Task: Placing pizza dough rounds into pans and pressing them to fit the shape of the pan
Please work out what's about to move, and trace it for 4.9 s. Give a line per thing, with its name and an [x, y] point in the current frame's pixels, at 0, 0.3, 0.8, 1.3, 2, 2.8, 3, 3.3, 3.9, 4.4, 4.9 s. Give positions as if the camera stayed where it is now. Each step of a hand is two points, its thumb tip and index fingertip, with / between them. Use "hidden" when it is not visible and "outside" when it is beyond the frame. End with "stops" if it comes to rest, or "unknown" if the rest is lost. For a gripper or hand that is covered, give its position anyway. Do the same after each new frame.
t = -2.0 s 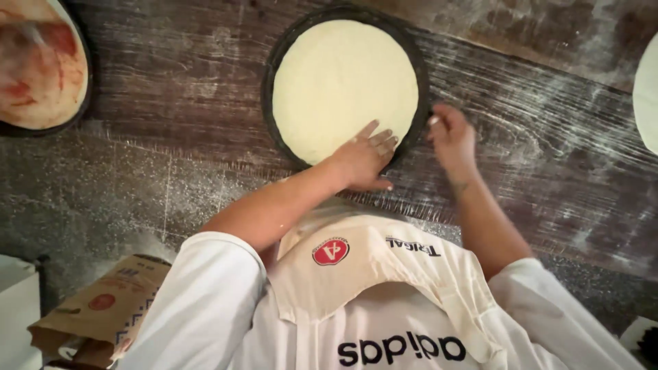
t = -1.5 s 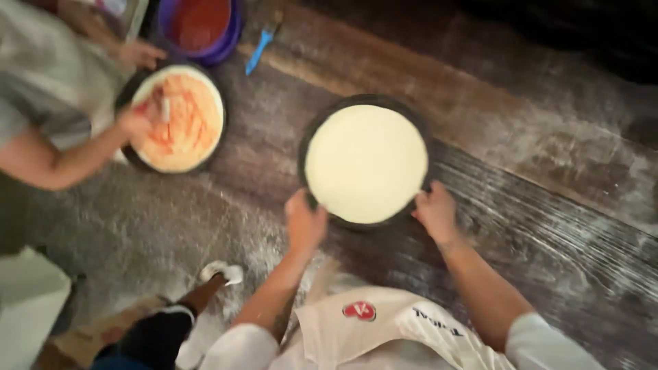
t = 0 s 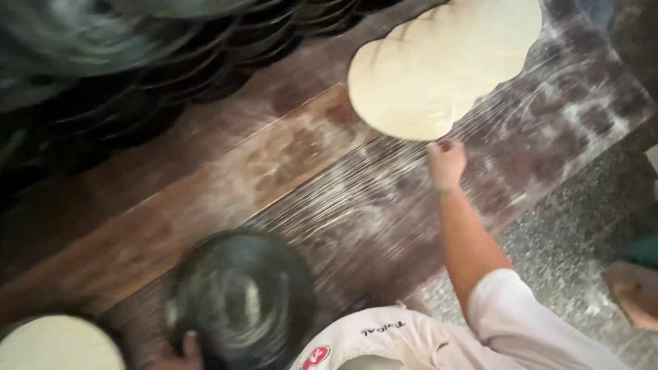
pizza dough round: [401, 90] [401, 99] [403, 91] [375, 117] [268, 301] [248, 308] [251, 306] [263, 298] [248, 299] [248, 299] [227, 317]
left hand: [190, 330]/[169, 340] [364, 154]/[358, 149] [422, 68]/[415, 59] [314, 167]/[351, 156] [197, 364]/[216, 332] outside/[241, 365] [215, 295]/[206, 282] [228, 270]/[225, 259] [262, 283]/[243, 260] [286, 270]/[261, 245] [280, 315]/[252, 293]
right hand: [427, 158]/[434, 155] [439, 121]/[444, 128] [451, 81]/[439, 77] [391, 118]/[375, 106] [285, 247]/[271, 249] [311, 324]/[308, 313] [267, 265]/[260, 256] [249, 267]/[254, 251] [269, 231]/[275, 221] [277, 228]/[290, 227] [310, 296]/[317, 300]

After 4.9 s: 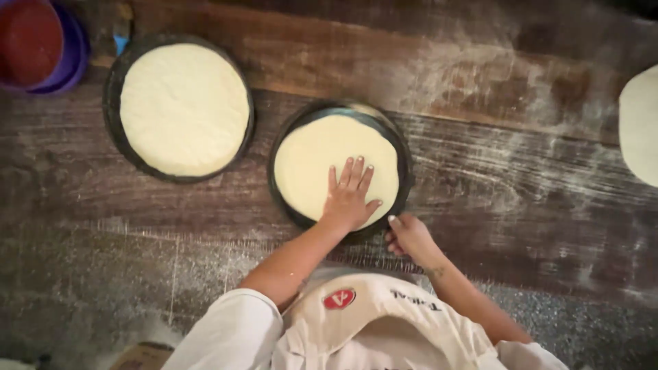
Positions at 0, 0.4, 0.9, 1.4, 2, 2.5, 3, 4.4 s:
left hand: [383, 203]/[370, 169] [395, 202]/[394, 165] [358, 138]/[354, 120] [359, 137]/[362, 127] [345, 121]/[346, 114] [400, 174]/[387, 136] [293, 132]/[288, 119] [269, 157]/[270, 151]
right hand: [396, 212]/[396, 220] [407, 174]/[414, 183] [383, 154]/[388, 147] [375, 141]/[380, 132] [385, 125]/[394, 123] [399, 142]/[406, 147] [334, 168]/[336, 141] [314, 151]/[335, 118]

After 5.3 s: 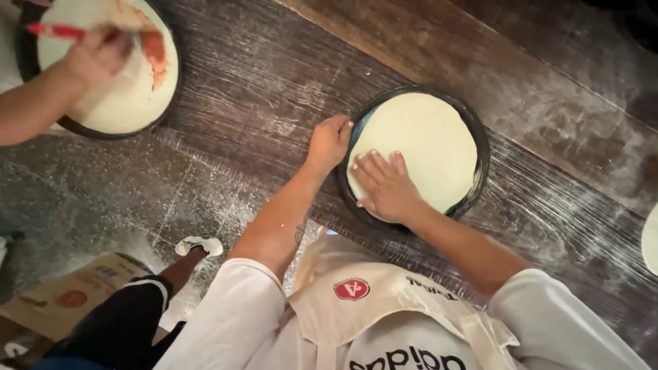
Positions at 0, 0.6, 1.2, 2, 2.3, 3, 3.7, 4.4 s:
round black pizza pan: [413, 156] [412, 159] [412, 154] [416, 161] [410, 155] [429, 172] [435, 168] [434, 155]
pizza dough round: [412, 156] [411, 160] [411, 155] [413, 161] [409, 156] [428, 173] [435, 170] [433, 156]
left hand: [350, 122]/[350, 119] [350, 123]/[350, 122] [349, 123]/[348, 122] [349, 123]/[349, 121] [345, 122]/[346, 120] [357, 181]/[356, 189] [369, 141]/[366, 140] [371, 119]/[372, 115]
right hand: [356, 204]/[357, 166] [347, 172]/[356, 129] [411, 128]/[421, 109] [348, 176]/[353, 140] [401, 148]/[431, 119] [486, 203]/[491, 204] [394, 160]/[402, 127] [375, 163]/[381, 127]

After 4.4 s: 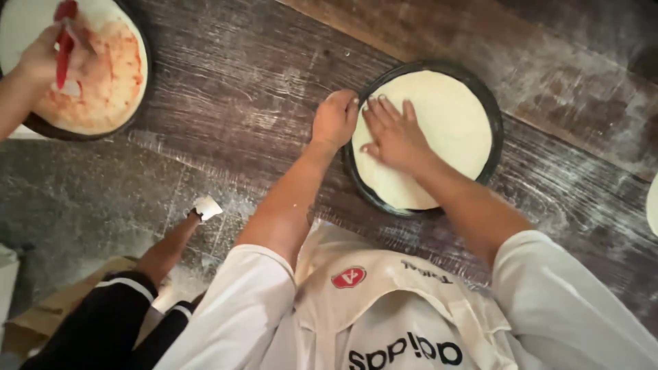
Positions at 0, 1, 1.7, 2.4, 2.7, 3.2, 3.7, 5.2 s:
round black pizza pan: [424, 138] [424, 135] [419, 141] [426, 132] [427, 136] [427, 136] [427, 138] [225, 77]
pizza dough round: [422, 140] [422, 137] [417, 140] [423, 135] [423, 138] [423, 137] [423, 138] [226, 76]
left hand: [355, 106]/[356, 101] [355, 115]/[356, 109] [390, 217]/[385, 200] [351, 154]/[346, 143] [352, 155]/[346, 144] [351, 157]/[346, 148] [350, 156]/[347, 145] [238, 138]/[213, 116]
right hand: [362, 152]/[366, 114] [432, 158]/[444, 135] [489, 178]/[486, 184] [360, 177]/[355, 147] [360, 148]/[364, 117] [393, 106]/[401, 80] [362, 186]/[358, 161] outside

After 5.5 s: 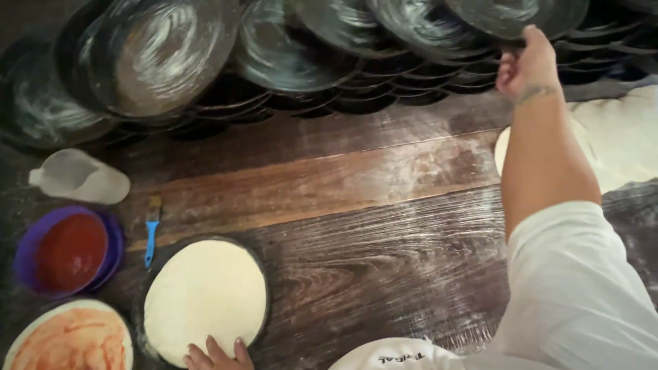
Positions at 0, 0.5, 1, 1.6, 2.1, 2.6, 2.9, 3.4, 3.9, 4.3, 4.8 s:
round black pizza pan: [206, 302] [193, 292] stops
pizza dough round: [205, 303] [197, 292] stops
round black pizza pan: [517, 12] [412, 252] [397, 259] [397, 259] [397, 259] [397, 259] [397, 259] [397, 259] [397, 259] [395, 268] [393, 271]
pizza dough round: [535, 154] [535, 154] [535, 154] [533, 169] [572, 173] [521, 185] [441, 291] [394, 258] [401, 270] stops
left hand: [240, 336]/[211, 337] [346, 242]/[348, 236] [390, 249]/[369, 242] [570, 170]/[566, 163] [620, 164]/[612, 150] [438, 202]/[465, 201] [353, 291]/[388, 268] [382, 293]/[367, 283] [376, 308]/[364, 297] [411, 275]/[390, 249] [457, 279]/[437, 247]
right hand: [531, 30]/[510, 51] [455, 301]/[456, 311] [595, 192]/[601, 188] [570, 191]/[570, 196] [554, 177]/[565, 166] [460, 241]/[456, 225] [429, 288]/[424, 270] [424, 306]/[421, 291] [452, 298]/[449, 286] [433, 227]/[430, 216] [437, 229]/[428, 220]

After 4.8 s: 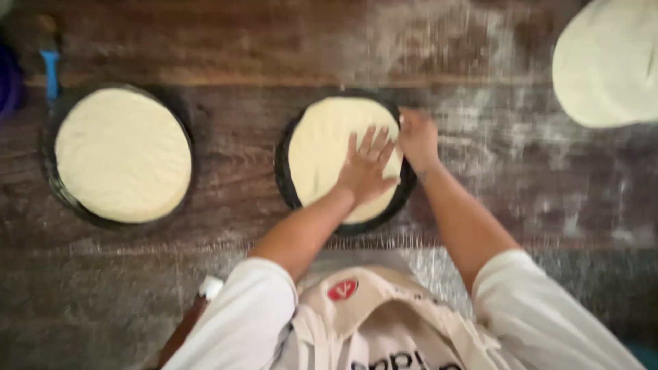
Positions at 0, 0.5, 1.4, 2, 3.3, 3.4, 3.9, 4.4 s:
round black pizza pan: [345, 161] [355, 154] [338, 139] [297, 178] [293, 160] [294, 162] [291, 158] [296, 166]
pizza dough round: [345, 159] [353, 157] [343, 140] [297, 178] [293, 161] [293, 164] [290, 160] [287, 171]
left hand: [403, 180]/[395, 142] [382, 185]/[366, 149] [393, 141]/[375, 101] [355, 177]/[334, 141] [357, 183]/[350, 149] [344, 213]/[353, 188] [288, 171]/[253, 143] [236, 202]/[227, 184]
right hand: [407, 121]/[399, 108] [405, 197]/[411, 201] [405, 130]/[413, 133] [361, 148]/[367, 143] [349, 129]/[360, 132] [346, 123]/[358, 128] [296, 156]/[296, 114] [253, 158]/[256, 119]

